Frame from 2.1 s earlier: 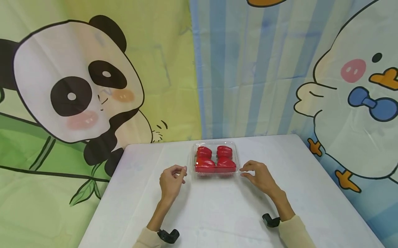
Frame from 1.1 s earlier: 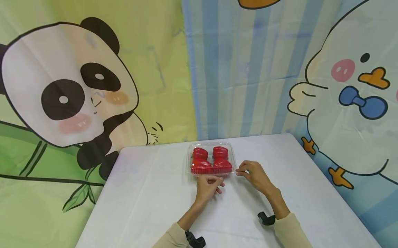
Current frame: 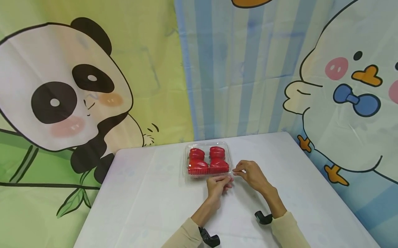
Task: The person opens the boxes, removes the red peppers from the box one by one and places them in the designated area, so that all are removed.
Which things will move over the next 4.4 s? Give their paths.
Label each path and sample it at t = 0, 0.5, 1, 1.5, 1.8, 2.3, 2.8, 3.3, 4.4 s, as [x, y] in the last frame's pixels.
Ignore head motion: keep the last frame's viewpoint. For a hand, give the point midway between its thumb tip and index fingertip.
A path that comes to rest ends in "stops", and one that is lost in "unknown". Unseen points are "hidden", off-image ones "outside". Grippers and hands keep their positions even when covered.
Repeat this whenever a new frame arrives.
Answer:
right hand: [233, 174] [233, 174] [233, 174] [232, 173] [232, 173] [234, 172] [235, 172] [235, 171] [229, 155]

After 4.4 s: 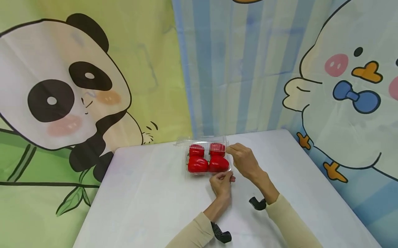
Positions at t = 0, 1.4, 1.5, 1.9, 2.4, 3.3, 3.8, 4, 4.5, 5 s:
clear plastic clamshell box: [208, 157] [207, 155] [207, 155] [207, 155] [207, 155] [207, 155] [207, 157] [207, 161] [207, 166] [208, 169]
left hand: [230, 173] [228, 172] [228, 173] [217, 182] [175, 177] [180, 168] [181, 173] [180, 177] [179, 186] [180, 189]
right hand: [228, 153] [228, 130] [228, 131] [227, 131] [227, 131] [227, 131] [226, 131] [226, 132] [226, 137] [225, 142]

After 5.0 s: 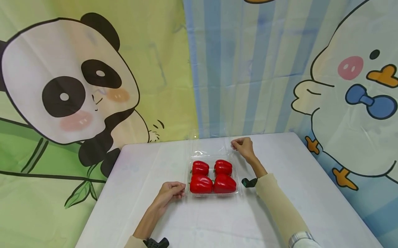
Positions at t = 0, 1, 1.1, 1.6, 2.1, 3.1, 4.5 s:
left hand: [184, 188] [184, 188] [183, 185] [185, 167] stops
right hand: [231, 143] [230, 147] [231, 147] [232, 148] [235, 147] [227, 160] [224, 180]

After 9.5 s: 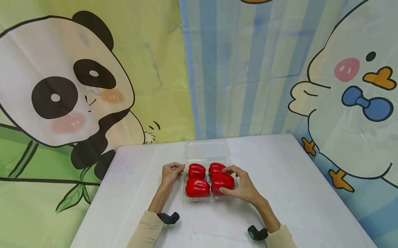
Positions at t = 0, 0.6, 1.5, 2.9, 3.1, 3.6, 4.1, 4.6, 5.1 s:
red bell pepper: [222, 183] [223, 183] [224, 181] [225, 178] [225, 178] [227, 177] [230, 174] [231, 173] [233, 173]
right hand: [219, 182] [220, 181] [221, 179] [223, 177] [223, 176] [225, 175] [226, 172] [228, 172] [230, 171]

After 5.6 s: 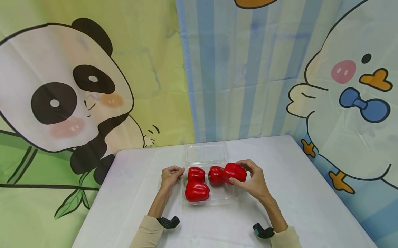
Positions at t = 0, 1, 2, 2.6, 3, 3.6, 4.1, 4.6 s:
red bell pepper: [235, 173] [237, 171] [240, 166] [242, 165] [242, 164] [244, 162] [246, 162] [248, 161]
right hand: [232, 172] [235, 170] [239, 165] [241, 163] [242, 162] [244, 161] [247, 160] [251, 158]

